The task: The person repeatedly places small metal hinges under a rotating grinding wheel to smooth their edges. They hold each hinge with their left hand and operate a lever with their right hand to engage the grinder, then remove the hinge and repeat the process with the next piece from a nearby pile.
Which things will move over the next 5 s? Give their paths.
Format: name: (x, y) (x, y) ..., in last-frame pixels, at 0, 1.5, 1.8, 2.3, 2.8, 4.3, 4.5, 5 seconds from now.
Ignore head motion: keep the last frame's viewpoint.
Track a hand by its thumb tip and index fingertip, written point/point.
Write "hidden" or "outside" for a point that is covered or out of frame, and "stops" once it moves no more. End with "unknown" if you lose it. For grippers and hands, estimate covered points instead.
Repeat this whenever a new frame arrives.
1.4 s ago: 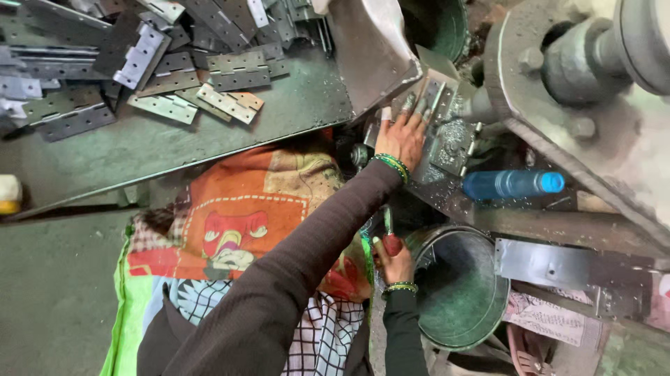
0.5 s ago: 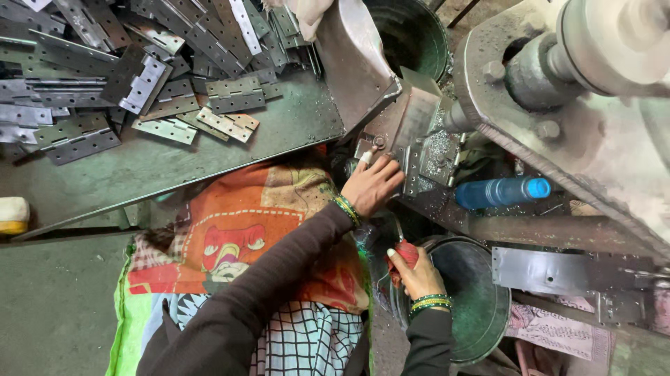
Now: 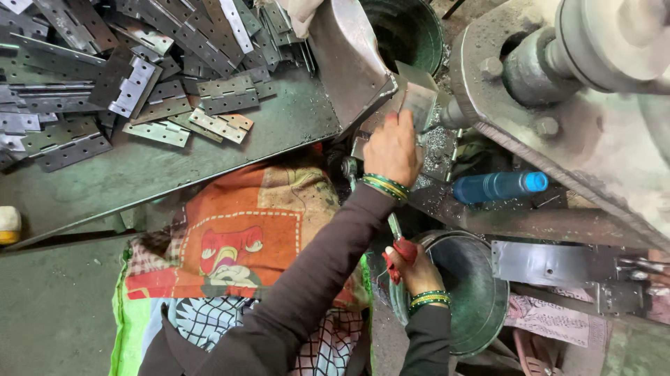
left hand: (412, 147)/(405, 128) (398, 169)/(400, 149) (395, 171)/(400, 149) (394, 173)/(398, 149) (391, 177)/(397, 152) (390, 183)/(395, 161) stops
right hand: (390, 250)/(406, 248) (381, 249)/(391, 250) (377, 249)/(390, 247) (374, 250)/(383, 252) (385, 251)/(401, 255) (377, 251)/(387, 249) (376, 247)/(386, 243) (375, 251)/(383, 249)

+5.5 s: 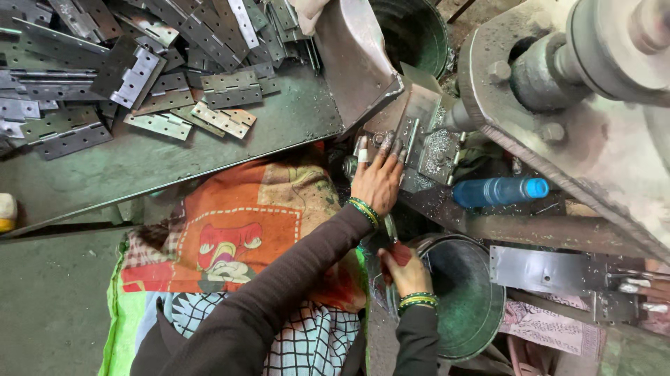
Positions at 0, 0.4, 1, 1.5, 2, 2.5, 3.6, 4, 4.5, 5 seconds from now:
steel butt hinge: (411, 141) (411, 138) (411, 139) (408, 145) (413, 131) (414, 128) (416, 124) (421, 116) (418, 117) hidden
left hand: (394, 179)/(399, 157) (394, 174)/(400, 149) (395, 175)/(401, 155) (392, 186)/(396, 163) (400, 167)/(404, 143) (399, 167)/(404, 146) (404, 164)/(406, 137) (405, 151)/(410, 129) (398, 159)/(405, 140) (364, 175)/(382, 159)

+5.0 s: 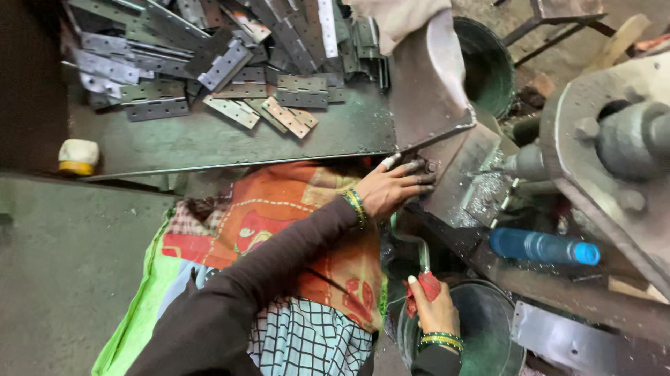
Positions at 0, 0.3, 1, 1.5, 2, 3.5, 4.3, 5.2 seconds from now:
dark steel butt hinge: (301, 91) (301, 91) (304, 93) (385, 166) (450, 197) (459, 180) stops
left hand: (406, 199)/(429, 187) (301, 120)/(296, 87) (294, 101)/(280, 82) (376, 176)/(384, 162) (431, 230)/(452, 215) (442, 206)/(455, 178) (441, 205)/(451, 184) (442, 206)/(451, 185)
right hand: (411, 280)/(428, 289) (409, 277)/(425, 289) (409, 277)/(425, 285) (408, 277)/(423, 282) (408, 280)/(424, 286) (403, 278)/(408, 280) (406, 275)/(408, 281) (412, 281)/(412, 291)

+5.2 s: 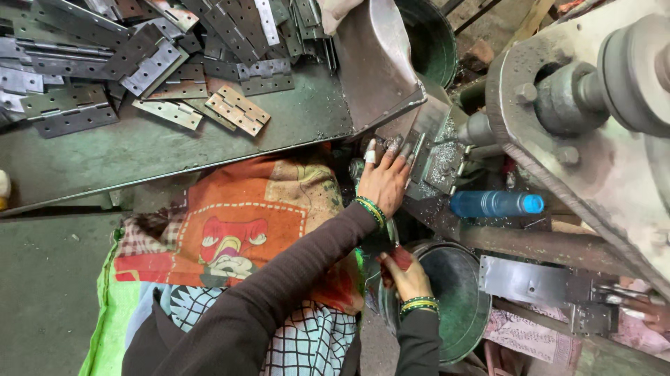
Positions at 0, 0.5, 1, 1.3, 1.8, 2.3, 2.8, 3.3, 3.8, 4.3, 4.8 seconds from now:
metal crank lever with red grip: (395, 240) (386, 243) (385, 244) (391, 242) (384, 242) (391, 242) (394, 239) (382, 241) (380, 242) (393, 240) (382, 241)
right hand: (384, 256)/(385, 266) (375, 255)/(384, 256) (374, 254)/(379, 260) (377, 253)/(379, 257) (373, 253)/(380, 252) (376, 253)/(379, 263) (382, 256)/(384, 264) (372, 251)/(378, 248) (369, 256)/(375, 255) (381, 255)/(384, 267) (371, 253)/(377, 250)

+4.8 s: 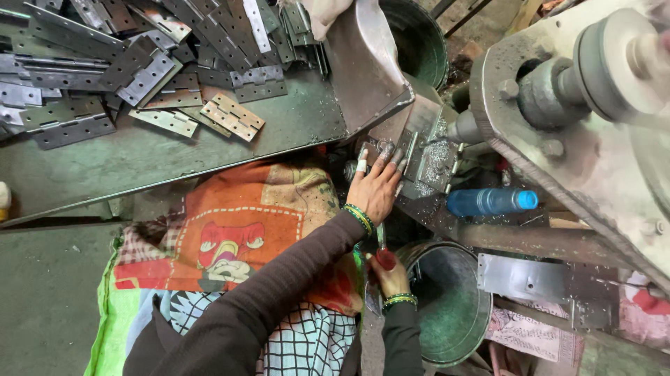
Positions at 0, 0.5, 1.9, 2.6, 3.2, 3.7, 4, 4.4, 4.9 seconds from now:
dark steel butt hinge: (408, 153) (407, 153) (407, 153) (407, 154) (410, 149) (410, 147) (412, 143) (409, 139) (412, 134)
right hand: (370, 255)/(377, 252) (379, 255)/(385, 263) (378, 258)/(381, 271) (371, 256)/(378, 259) (378, 254)/(381, 268) (383, 256)/(385, 265) (371, 256)/(378, 257) (380, 256)/(384, 268) (373, 255)/(377, 263)

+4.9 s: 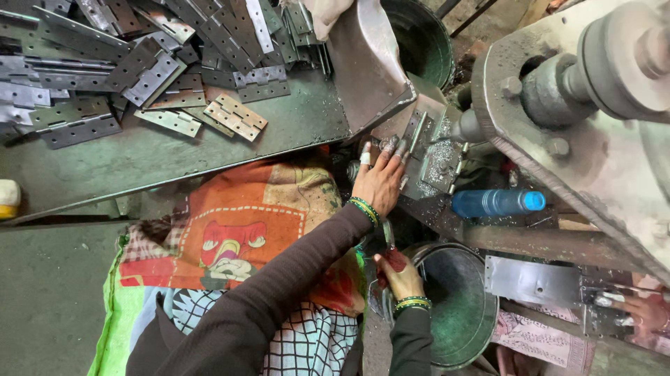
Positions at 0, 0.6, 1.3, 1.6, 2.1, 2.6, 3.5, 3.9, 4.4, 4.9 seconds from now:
left hand: (398, 183)/(402, 157) (405, 177)/(408, 155) (408, 170)/(408, 139) (402, 171)/(406, 150) (405, 174)/(409, 153) (402, 179)/(405, 155) stops

